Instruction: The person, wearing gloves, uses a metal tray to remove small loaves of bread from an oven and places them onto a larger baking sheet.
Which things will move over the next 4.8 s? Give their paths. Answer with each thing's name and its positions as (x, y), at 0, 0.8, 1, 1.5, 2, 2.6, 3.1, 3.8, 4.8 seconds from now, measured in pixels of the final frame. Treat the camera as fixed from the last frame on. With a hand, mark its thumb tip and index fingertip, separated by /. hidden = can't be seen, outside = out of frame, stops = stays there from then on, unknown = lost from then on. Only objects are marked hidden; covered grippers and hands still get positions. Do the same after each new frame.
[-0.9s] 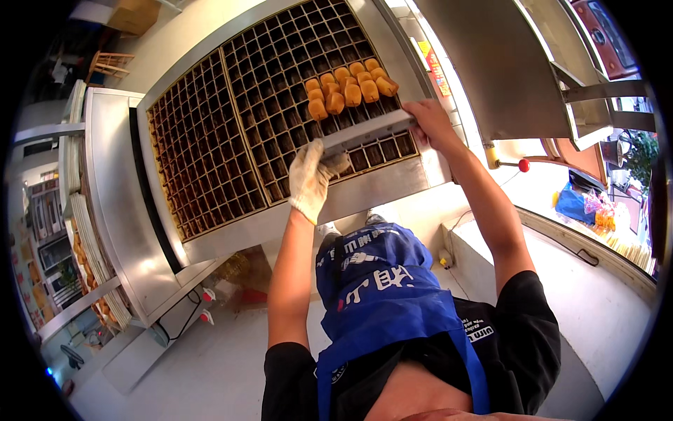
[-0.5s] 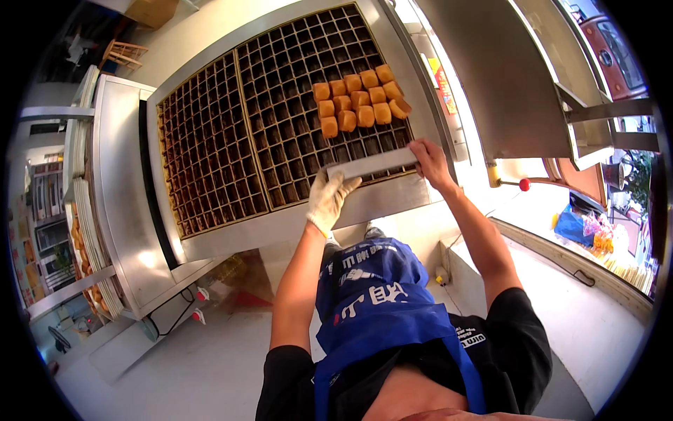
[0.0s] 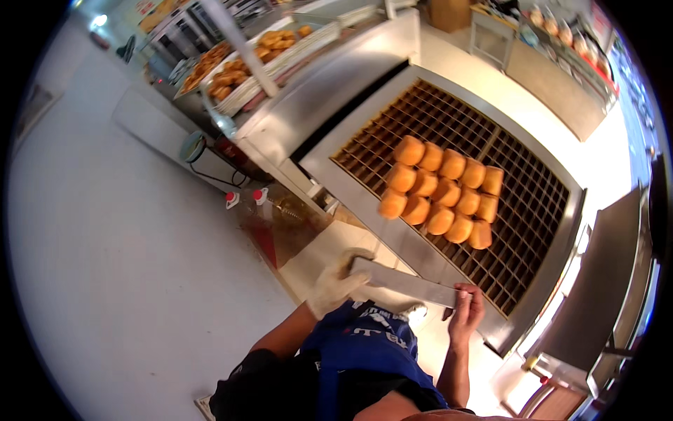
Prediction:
metal pronged lifting rake with flat bar handle: (406, 283) (182, 142) (182, 86) (232, 11) (214, 11) (178, 11) (184, 124) (211, 95) (234, 38)
batch of small golden bread loaves: (442, 192) (210, 90) (210, 57) (255, 28) (247, 33) (222, 37) hidden hidden hidden
left hand: (368, 276)/(372, 255) (154, 150)/(163, 144) (158, 90)/(168, 88) (219, 14)/(222, 14) outside (167, 34)/(168, 26) (178, 144)/(169, 136) (182, 91)/(191, 91) (216, 44)/(221, 47)
right hand: (465, 290)/(457, 289) (204, 125)/(209, 130) (198, 73)/(204, 85) outside/(239, 8) outside (194, 2)/(202, 4) (179, 104)/(188, 94) (194, 100)/(219, 67) (221, 121)/(230, 120)

